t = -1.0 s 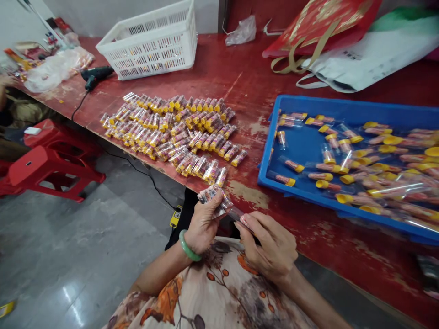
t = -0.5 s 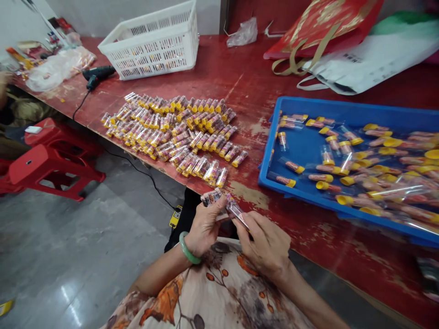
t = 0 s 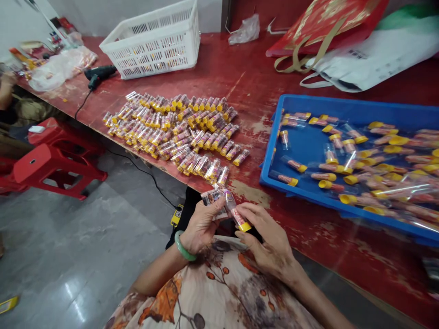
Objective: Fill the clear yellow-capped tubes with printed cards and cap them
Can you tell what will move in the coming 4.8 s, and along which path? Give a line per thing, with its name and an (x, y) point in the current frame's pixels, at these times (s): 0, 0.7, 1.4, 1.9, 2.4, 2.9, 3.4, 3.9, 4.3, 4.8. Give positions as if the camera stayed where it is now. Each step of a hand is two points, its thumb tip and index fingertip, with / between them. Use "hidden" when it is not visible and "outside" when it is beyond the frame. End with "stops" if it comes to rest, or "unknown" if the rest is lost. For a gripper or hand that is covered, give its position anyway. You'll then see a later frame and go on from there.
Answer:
stack of printed cards: (213, 199) (226, 208) (224, 209) (221, 206) (210, 185) (210, 190) (221, 183) (227, 188) (221, 193) (220, 196)
clear yellow-capped tube: (237, 216) (241, 208) (241, 208) (237, 204) (244, 152) (240, 128) (238, 134) stops
clear yellow-capped tube: (285, 139) (285, 139) (285, 139) (285, 139) (285, 139) (285, 139) (277, 171) (263, 223) (255, 220) (260, 214)
left hand: (227, 199)/(226, 195) (249, 221)/(245, 212) (247, 221)/(245, 212) (245, 214)/(244, 212) (222, 178)/(226, 184) (215, 185)/(221, 186) (234, 185)/(229, 180) (243, 191)/(236, 186) (234, 193)/(231, 191) (230, 191)/(228, 190)
right hand: (239, 229)/(236, 211) (244, 218)/(250, 204) (253, 224)/(246, 215) (253, 218)/(252, 207) (240, 144)/(246, 140) (242, 120)/(248, 125) unknown

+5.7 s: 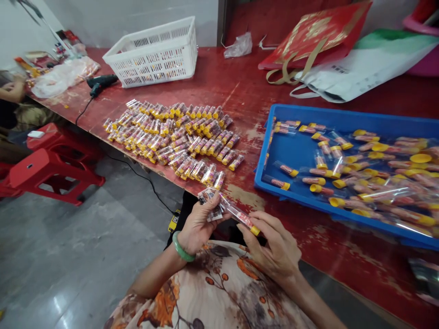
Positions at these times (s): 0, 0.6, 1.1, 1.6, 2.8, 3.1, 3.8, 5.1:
stack of printed cards: (210, 202) (212, 201) (225, 206) (223, 208) (221, 206) (225, 200) (207, 195) (208, 198)
clear yellow-capped tube: (241, 217) (234, 215) (239, 211) (237, 214) (234, 209) (236, 193) (248, 137) (233, 142)
clear yellow-capped tube: (284, 130) (284, 130) (284, 130) (284, 130) (284, 130) (284, 130) (284, 130) (232, 193)
left hand: (221, 194)/(220, 193) (229, 206)/(226, 198) (243, 219)/(237, 210) (243, 221)/(237, 211) (241, 218)/(237, 212) (244, 211)/(240, 204) (213, 187)/(216, 192) (219, 194)/(220, 192)
right hand: (242, 225)/(247, 218) (242, 229)/(238, 215) (242, 222)/(245, 213) (250, 227)/(244, 217) (248, 222)/(242, 211) (234, 198)/(236, 188) (247, 124)/(251, 128) (222, 201)/(227, 189)

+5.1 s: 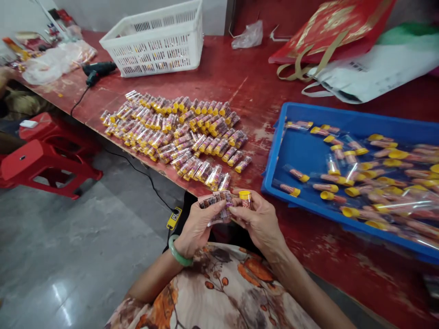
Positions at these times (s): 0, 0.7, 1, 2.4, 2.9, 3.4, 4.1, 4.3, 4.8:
stack of printed cards: (215, 204) (217, 206) (217, 209) hidden (271, 230) (264, 226) (256, 223) (247, 216) (234, 210)
clear yellow-capped tube: (240, 198) (264, 232) (266, 236) hidden (298, 243) (289, 233) (276, 225) (266, 217) (253, 212)
right hand: (230, 208)/(235, 194) (270, 234)/(271, 219) (271, 242)/(275, 232) unknown

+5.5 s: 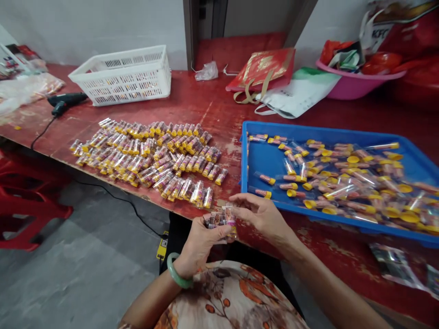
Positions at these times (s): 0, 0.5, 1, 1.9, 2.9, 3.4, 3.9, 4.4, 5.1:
stack of printed cards: (214, 220) (199, 198) (200, 203) (230, 209) (234, 214) (231, 216) (232, 216) (235, 223) (235, 226)
clear yellow-capped tube: (230, 222) (221, 149) (221, 134) (216, 156) stops
clear yellow-capped tube: (266, 179) hidden hidden (267, 219) (275, 242) (267, 243) (256, 236) (251, 227) (250, 228)
left hand: (233, 226)/(231, 219) (202, 183)/(207, 187) (205, 195)/(210, 198) (242, 208)/(235, 203) (248, 210)/(243, 209) (243, 211)/(239, 212) (249, 217)/(244, 214) (257, 228)/(250, 221) (261, 235)/(252, 224)
right hand: (232, 209)/(230, 204) (219, 139)/(222, 140) (217, 124)/(219, 127) (276, 215)/(264, 213) (276, 246)/(276, 236) (269, 248)/(273, 241) (251, 242)/(262, 238) (267, 243)/(267, 228) (269, 243)/(265, 235)

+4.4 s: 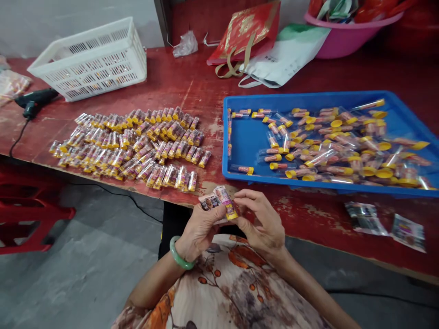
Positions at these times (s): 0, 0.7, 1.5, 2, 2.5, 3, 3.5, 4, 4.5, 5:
stack of printed cards: (209, 202) (209, 205) (210, 208) (208, 207) (204, 207) (177, 208) (180, 198) (200, 196) (208, 194) (207, 200)
clear yellow-capped tube: (227, 204) (226, 205) (227, 205) (224, 201) (221, 199) (194, 120) stops
clear yellow-capped tube: (244, 169) (244, 169) (244, 169) (244, 169) (244, 169) (244, 169) (244, 169) (244, 165) (252, 222) (237, 222)
left hand: (227, 204)/(225, 199) (230, 210)/(227, 201) (234, 213)/(228, 205) (229, 210)/(226, 205) (226, 214)/(223, 212) (177, 195)/(188, 199) (186, 192)/(192, 194) (211, 194)/(209, 190) (221, 192)/(217, 189) (219, 200)/(218, 195)
right hand: (238, 216)/(236, 203) (239, 216)/(233, 209) (238, 218)/(230, 216) (235, 217)/(228, 214) (210, 199)/(212, 191) (184, 107)/(188, 110) (232, 122)/(234, 126) (244, 166)/(247, 164) (253, 206)/(246, 213) (222, 210)/(225, 214)

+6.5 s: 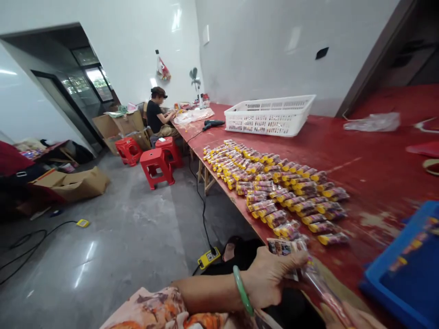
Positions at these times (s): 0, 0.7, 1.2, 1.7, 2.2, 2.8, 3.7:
stack of printed cards: (285, 249) (329, 246) outside outside (390, 298) (385, 293) (373, 296)
clear yellow-capped tube: hidden (371, 285) outside outside outside outside outside
left hand: (311, 255)/(307, 252) (364, 273)/(349, 260) outside outside outside outside outside

